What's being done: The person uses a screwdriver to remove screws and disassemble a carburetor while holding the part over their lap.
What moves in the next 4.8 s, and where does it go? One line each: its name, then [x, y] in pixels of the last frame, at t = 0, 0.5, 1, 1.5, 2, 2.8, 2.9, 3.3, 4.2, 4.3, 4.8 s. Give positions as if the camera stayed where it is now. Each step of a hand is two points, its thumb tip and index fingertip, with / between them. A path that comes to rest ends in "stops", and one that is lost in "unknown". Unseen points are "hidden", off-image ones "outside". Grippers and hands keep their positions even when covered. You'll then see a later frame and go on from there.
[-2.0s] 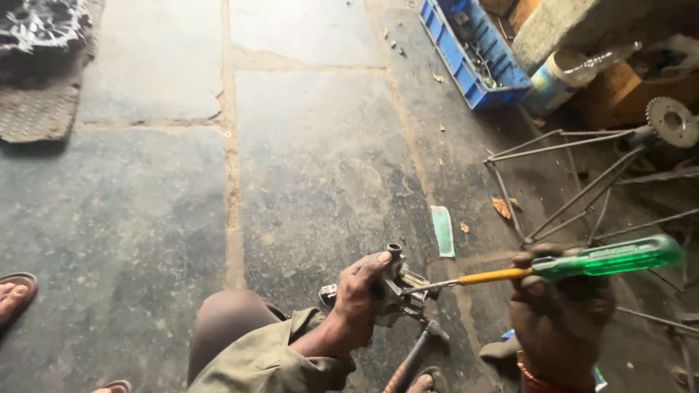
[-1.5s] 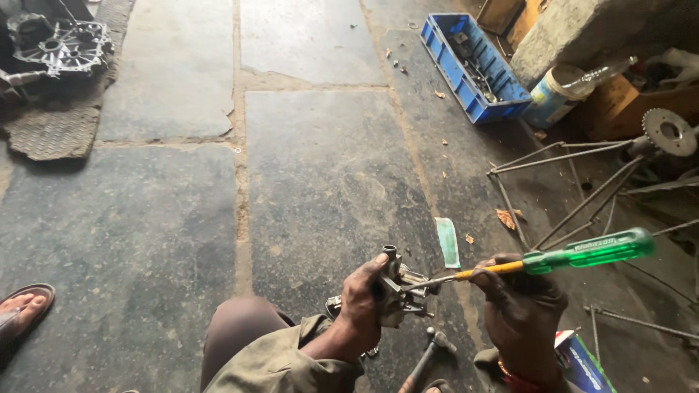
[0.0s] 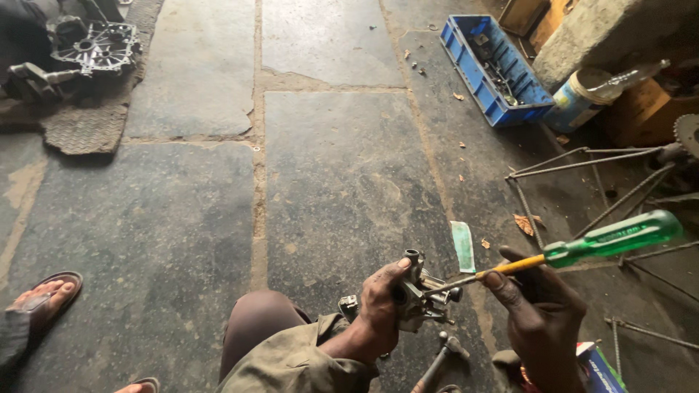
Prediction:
metal carburetor: [418, 295] [419, 296] [410, 295] [409, 295] [412, 288] [420, 297] [414, 296] [404, 304] [413, 310] stops
green screwdriver handle: [617, 238] [607, 220] [618, 245] [617, 242] [595, 253] [618, 316] [655, 305] [405, 290] [400, 304] [402, 304] [404, 293]
yellow-sleeved screwdriver shaft: [491, 273] [491, 267] [488, 278] [488, 278] [484, 276] [512, 299] [532, 303] [445, 308] stops
left hand: [402, 260]/[420, 275] [401, 260]/[421, 281] [393, 263]/[417, 275] [391, 265]/[416, 279] [394, 256]/[410, 267] [402, 265]/[418, 284] [397, 267]/[417, 285] [393, 267]/[410, 274] [414, 274]/[421, 276] [417, 275]/[421, 278] [414, 269]/[417, 275]
right hand: [497, 279]/[503, 255] [498, 283]/[508, 247] [495, 291]/[508, 247] [493, 293]/[509, 248] [489, 286]/[493, 252] [490, 303]/[483, 298] [509, 305]/[509, 306] [427, 311]/[430, 300] [438, 322]/[432, 308] stops

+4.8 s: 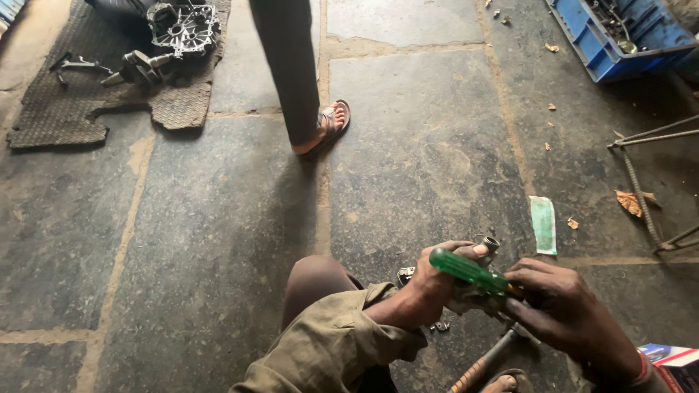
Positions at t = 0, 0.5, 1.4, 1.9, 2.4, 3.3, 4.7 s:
metal carburetor: [474, 290] [474, 290] [422, 229] [415, 219] [412, 211] [368, 169] [369, 183]
green screwdriver handle: [466, 272] [463, 279] [506, 247] [467, 282] [437, 252] [401, 225] [418, 224]
yellow-sleeved screwdriver shaft: [513, 290] [508, 294] [513, 277] [486, 282] [451, 288] [444, 334] [528, 297]
left hand: [479, 247]/[483, 254] [476, 257]/[480, 262] [400, 199]/[415, 203] [391, 187]/[409, 193] [373, 191]/[398, 191] [324, 165]/[356, 146] [332, 190]/[371, 163]
right hand: [505, 305]/[501, 287] [504, 311]/[508, 300] [489, 267]/[494, 274] [449, 284]/[453, 294] [453, 272]/[425, 271] [449, 339]/[437, 360] [539, 310]/[541, 294]

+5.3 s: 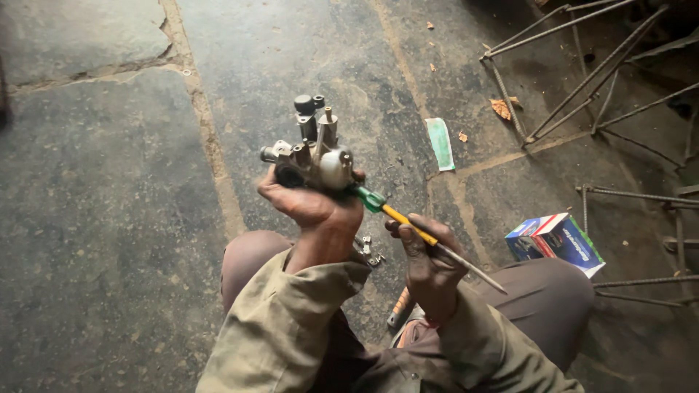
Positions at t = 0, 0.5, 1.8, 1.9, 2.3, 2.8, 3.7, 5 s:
metal carburetor: [317, 156] [308, 156] [367, 200] [370, 203] [376, 211] [376, 216] [401, 220] [303, 206]
green screwdriver handle: [367, 198] [358, 211] [642, 257] [640, 268] [602, 250] [607, 262] hidden [416, 318]
yellow-sleeved screwdriver shaft: [424, 236] [392, 268] [472, 219] [474, 222] [465, 210] [466, 221] [495, 282] [370, 267]
left hand: [269, 163]/[303, 142] [261, 155]/[315, 129] [338, 186]/[365, 182] [343, 187]/[370, 184] [350, 199]/[373, 195] [350, 201]/[374, 199] [386, 220]/[408, 196] [311, 214]/[305, 181]
right hand: [406, 231]/[411, 217] [410, 218]/[388, 207] [560, 249]/[688, 272] [573, 261]/[674, 277] [563, 234]/[597, 205] [576, 257]/[591, 239] [624, 360]/[625, 384] [395, 288]/[383, 301]

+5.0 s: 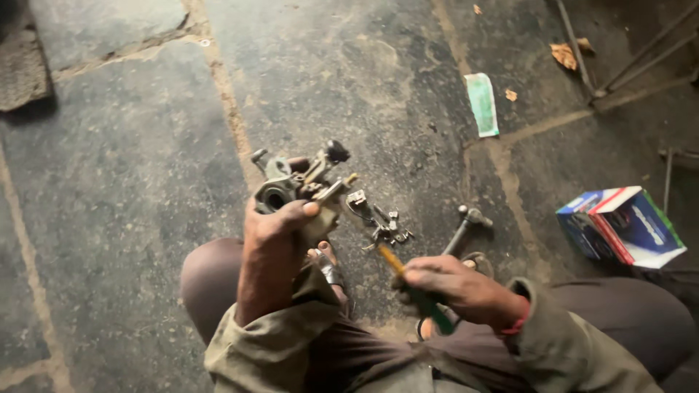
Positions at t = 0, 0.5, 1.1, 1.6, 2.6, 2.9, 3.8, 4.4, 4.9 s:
metal carburetor: [304, 194] [325, 202] [343, 209] [356, 211] [384, 213] [391, 211] stops
green screwdriver handle: [435, 312] [435, 331] [446, 333] [452, 348] [427, 309] [420, 296] [424, 295] [429, 302] [423, 305]
yellow-sleeved screwdriver shaft: [387, 254] [393, 267] [403, 273] [405, 268] [437, 260] [437, 254] [447, 243] [443, 268] [438, 272]
left hand: [310, 205]/[308, 165] [335, 209]/[330, 174] [353, 214]/[348, 182] [363, 216]/[360, 185] [362, 194]/[381, 189] [375, 200]/[382, 187] [380, 207]/[385, 189] stops
right hand: [412, 278]/[400, 290] [403, 267]/[384, 284] [407, 259]/[386, 268] [393, 279]/[400, 267] [421, 221]/[412, 234] [426, 217]/[414, 227] [429, 216]/[421, 218] [429, 214]/[417, 215] [430, 216]/[420, 220]

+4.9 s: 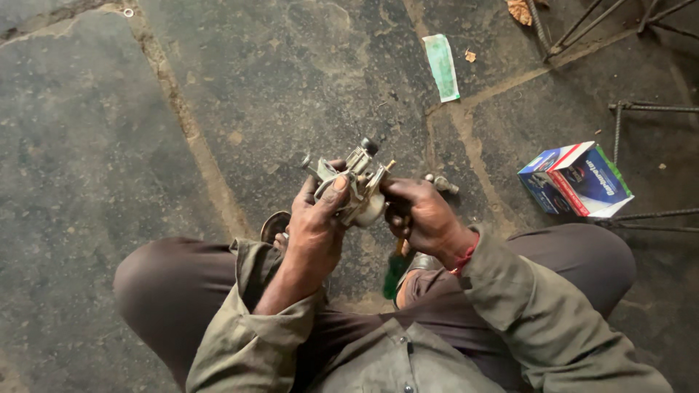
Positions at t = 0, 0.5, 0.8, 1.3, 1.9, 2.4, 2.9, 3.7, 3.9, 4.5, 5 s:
green screwdriver handle: [393, 276] [398, 269] [394, 261] [392, 261] [388, 263] [396, 258] [395, 250] [394, 259] [390, 261] [399, 268] [397, 267]
yellow-sleeved screwdriver shaft: [405, 242] [405, 236] [407, 231] [406, 230] [397, 232] [402, 228] [401, 225] [406, 222] [401, 231] [405, 239] [401, 238]
right hand: [394, 187]/[384, 191] [388, 183]/[380, 190] [390, 184]/[379, 186] [390, 186]/[380, 184] [383, 184]/[378, 193] [381, 183]/[374, 192] [379, 178]/[371, 180] [389, 180]/[381, 186] [393, 181]/[384, 183] [390, 181]/[385, 191] [387, 183]/[382, 191]

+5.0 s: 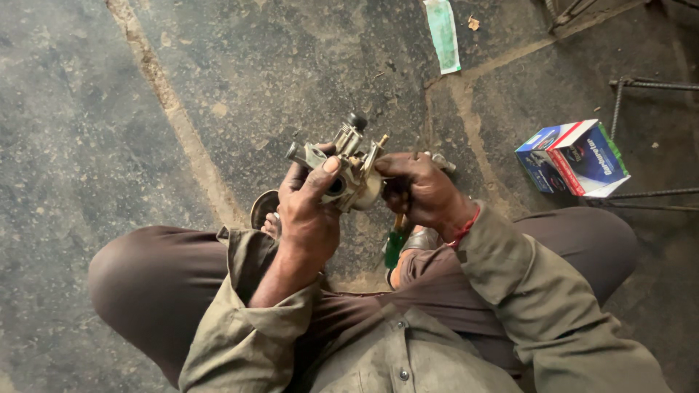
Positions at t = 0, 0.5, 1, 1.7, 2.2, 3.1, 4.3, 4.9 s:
metal carburetor: [347, 170] [340, 158] [316, 149] [271, 138] [251, 130] [255, 141] [263, 148] [271, 145]
green screwdriver handle: [394, 248] [393, 235] [401, 239] [419, 217] [442, 254] [429, 253] [431, 262] [428, 278]
yellow-sleeved screwdriver shaft: [400, 218] [397, 197] [398, 194] [377, 151] [391, 191] [355, 206] [358, 218] [361, 224]
left hand: [328, 164]/[333, 146] [313, 150]/[320, 138] [291, 140]/[300, 125] [217, 136]/[248, 118] [210, 130]/[226, 104] [201, 140]/[225, 107] [213, 154]/[243, 108] [232, 148]/[257, 109]
right hand: [386, 160]/[381, 169] [379, 151]/[376, 154] [365, 166]/[371, 171] [385, 187]/[386, 183] [430, 255]/[409, 202] [409, 251]/[387, 215] [412, 247]/[377, 225] [407, 261]/[373, 236]

